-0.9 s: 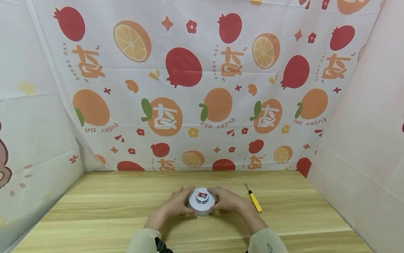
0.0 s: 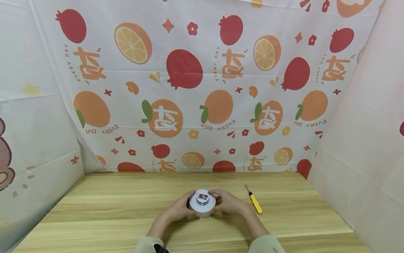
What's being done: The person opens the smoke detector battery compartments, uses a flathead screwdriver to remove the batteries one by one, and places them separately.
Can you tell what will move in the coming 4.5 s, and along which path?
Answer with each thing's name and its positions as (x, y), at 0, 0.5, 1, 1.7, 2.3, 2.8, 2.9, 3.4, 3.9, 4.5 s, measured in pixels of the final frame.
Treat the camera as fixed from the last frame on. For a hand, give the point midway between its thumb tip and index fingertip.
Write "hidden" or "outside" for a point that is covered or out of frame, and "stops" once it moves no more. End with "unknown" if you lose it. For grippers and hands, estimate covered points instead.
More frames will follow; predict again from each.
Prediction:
round white smoke detector: (203, 202) (203, 203) (203, 200) (204, 194) (205, 196) (205, 200) (205, 201) (204, 202) (204, 205) (204, 206)
right hand: (198, 202) (199, 203) (200, 203) (203, 194) (205, 192) (204, 199) (204, 202) (202, 207) (205, 203) unknown

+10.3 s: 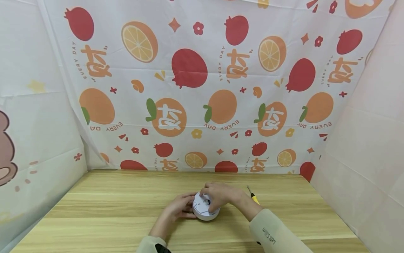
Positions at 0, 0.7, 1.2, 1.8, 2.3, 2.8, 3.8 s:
flat white mounting plate: (206, 202) (207, 198) (215, 190) (227, 187) (232, 189) (234, 191) (234, 192)
right hand: (194, 205) (197, 201) (204, 195) (216, 191) (221, 192) (222, 194) (221, 195)

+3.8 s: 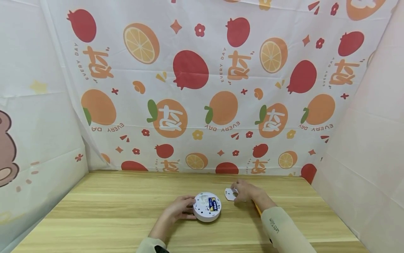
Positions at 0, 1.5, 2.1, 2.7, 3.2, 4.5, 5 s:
yellow-handled flathead screwdriver: (258, 207) (257, 205) (258, 200) (244, 186) (237, 190) (230, 199) (229, 200)
right hand: (222, 197) (246, 206) (248, 202) (236, 189) (230, 193) (223, 200) (221, 200)

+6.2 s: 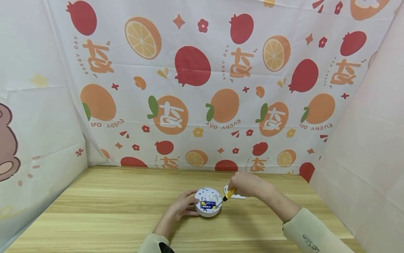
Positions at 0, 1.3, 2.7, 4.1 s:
yellow-handled flathead screwdriver: (229, 195) (235, 196) (237, 200) (239, 193)
right hand: (222, 195) (227, 196) (232, 201) (232, 195)

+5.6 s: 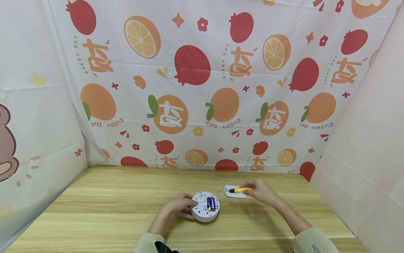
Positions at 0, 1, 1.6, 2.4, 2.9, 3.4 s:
yellow-handled flathead screwdriver: (238, 190) (230, 195) (230, 195) (227, 193) (228, 196) (230, 200)
right hand: (231, 192) (223, 196) (222, 195) (219, 194) (221, 196) (223, 200)

